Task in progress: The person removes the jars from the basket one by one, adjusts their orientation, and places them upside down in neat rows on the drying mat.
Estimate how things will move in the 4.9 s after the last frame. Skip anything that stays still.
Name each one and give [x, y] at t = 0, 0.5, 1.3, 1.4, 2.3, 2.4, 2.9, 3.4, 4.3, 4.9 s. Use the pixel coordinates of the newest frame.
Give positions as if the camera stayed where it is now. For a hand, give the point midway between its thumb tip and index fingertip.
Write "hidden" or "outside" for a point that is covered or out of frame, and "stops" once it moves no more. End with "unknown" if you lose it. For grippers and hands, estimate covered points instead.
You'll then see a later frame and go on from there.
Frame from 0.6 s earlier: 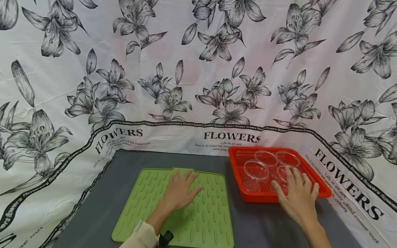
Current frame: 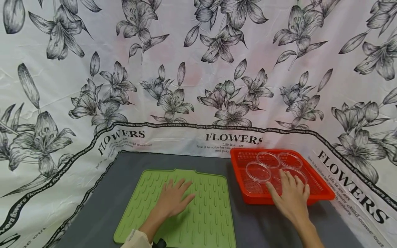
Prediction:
left hand: [196, 187] [191, 194] [163, 195] [160, 196] [153, 204] stops
right hand: [275, 175] [270, 173] [267, 172] [267, 172] [264, 172] [264, 172] [263, 172] [262, 171] [264, 167] [266, 164]

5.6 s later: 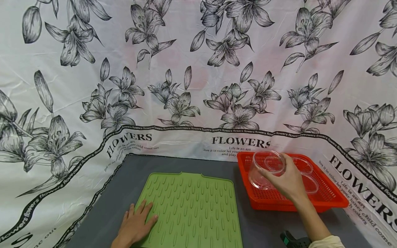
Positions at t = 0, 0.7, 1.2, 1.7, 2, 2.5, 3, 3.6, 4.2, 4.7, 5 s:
clear plastic jar: [266, 170] [259, 170] [251, 175] [243, 179] [238, 182] [234, 185] [229, 189] [222, 194] [217, 198] [215, 199] [214, 199]
right hand: [272, 160] [266, 159] [258, 164] [249, 170] [243, 173] [238, 177] [232, 181] [225, 189] [220, 196] [218, 198] [217, 197]

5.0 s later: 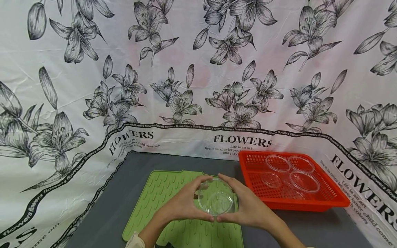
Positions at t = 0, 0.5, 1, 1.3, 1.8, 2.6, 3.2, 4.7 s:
left hand: [217, 195] [212, 193] [207, 190] [205, 190] [207, 190] [204, 186] [210, 189] [217, 199]
right hand: [219, 194] [224, 194] [225, 196] [225, 197] [225, 196] [224, 197] [223, 199] [219, 202]

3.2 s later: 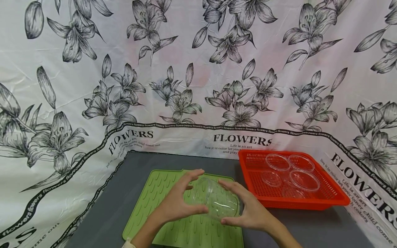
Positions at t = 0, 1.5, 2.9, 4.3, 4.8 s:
clear plastic jar: [214, 197] [213, 201] [207, 195] [206, 190] [207, 189]
left hand: [210, 189] [217, 198] [200, 188] [196, 184] [196, 184]
right hand: [223, 198] [219, 202] [227, 192] [226, 186] [226, 186]

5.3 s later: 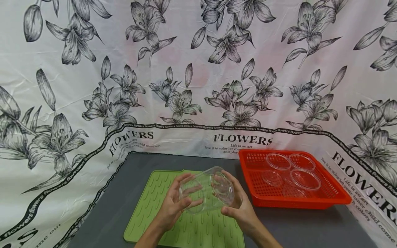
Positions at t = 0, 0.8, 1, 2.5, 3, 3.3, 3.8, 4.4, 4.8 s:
clear plastic jar: [207, 189] [207, 188] [206, 188] [184, 183] [179, 182] [177, 180] [171, 177] [162, 175] [161, 175]
left hand: [195, 183] [171, 183] [163, 186] [156, 203] unknown
right hand: [224, 185] [223, 182] [222, 181] [195, 177] [189, 175] [186, 172] [179, 169] [170, 167] [168, 166]

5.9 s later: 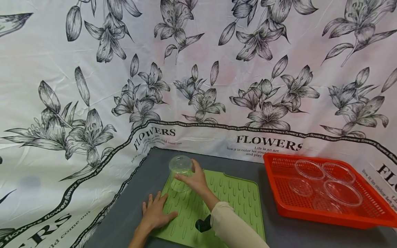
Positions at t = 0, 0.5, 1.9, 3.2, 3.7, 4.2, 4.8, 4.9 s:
right hand: [188, 165] [188, 166] [211, 174] [226, 176] [229, 179] [229, 181] [236, 179] [237, 178]

